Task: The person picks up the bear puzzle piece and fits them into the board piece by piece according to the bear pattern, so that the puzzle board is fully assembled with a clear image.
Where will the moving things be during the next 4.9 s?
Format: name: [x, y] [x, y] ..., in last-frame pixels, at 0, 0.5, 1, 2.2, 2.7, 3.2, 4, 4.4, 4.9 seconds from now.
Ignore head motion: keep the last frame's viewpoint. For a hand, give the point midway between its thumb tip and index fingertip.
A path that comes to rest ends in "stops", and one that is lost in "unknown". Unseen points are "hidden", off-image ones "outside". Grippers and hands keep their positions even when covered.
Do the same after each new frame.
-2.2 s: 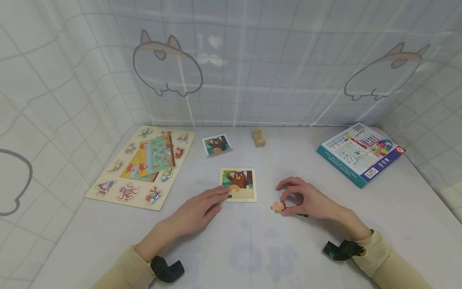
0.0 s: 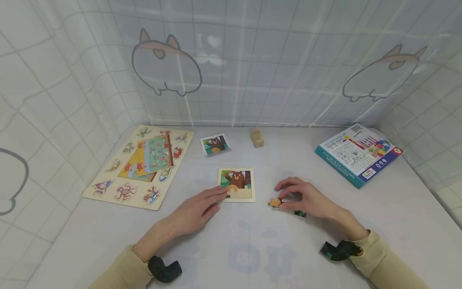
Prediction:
orange and brown puzzle piece: [275, 202] [264, 194] [238, 189] [236, 191] [236, 191] [236, 192] stops
left hand: [217, 203] [217, 203] [217, 203] [220, 202] [223, 204] [227, 204] stops
right hand: [274, 207] [262, 198] [236, 194] [232, 196] [232, 195] [234, 194] [235, 193] [235, 193] [255, 187]

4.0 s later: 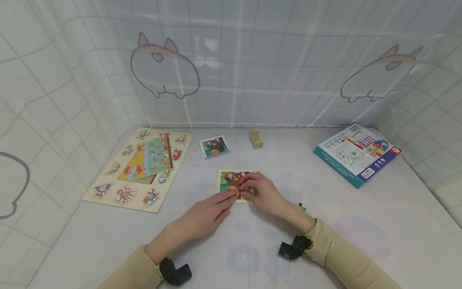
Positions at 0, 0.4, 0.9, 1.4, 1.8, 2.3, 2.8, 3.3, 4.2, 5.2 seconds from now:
green and dark brown puzzle piece: [301, 208] [301, 208] [301, 208] [301, 208] [301, 208] [301, 209] [298, 203] [297, 203] [296, 198] [271, 187]
right hand: [234, 194] [234, 194] [254, 188] [289, 192] [292, 206] [295, 213] [292, 207] [294, 208] [293, 202] [267, 192]

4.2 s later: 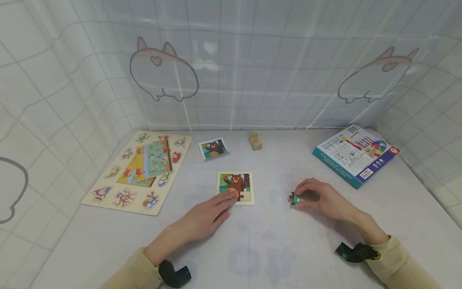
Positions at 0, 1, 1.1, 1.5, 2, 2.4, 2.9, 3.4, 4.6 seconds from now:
green and dark brown puzzle piece: [295, 199] [270, 189] [265, 187] [252, 184] [250, 189] [248, 191] [246, 193] stops
right hand: [292, 203] [267, 194] [262, 192] [250, 189] [246, 191] [243, 194] [241, 194] stops

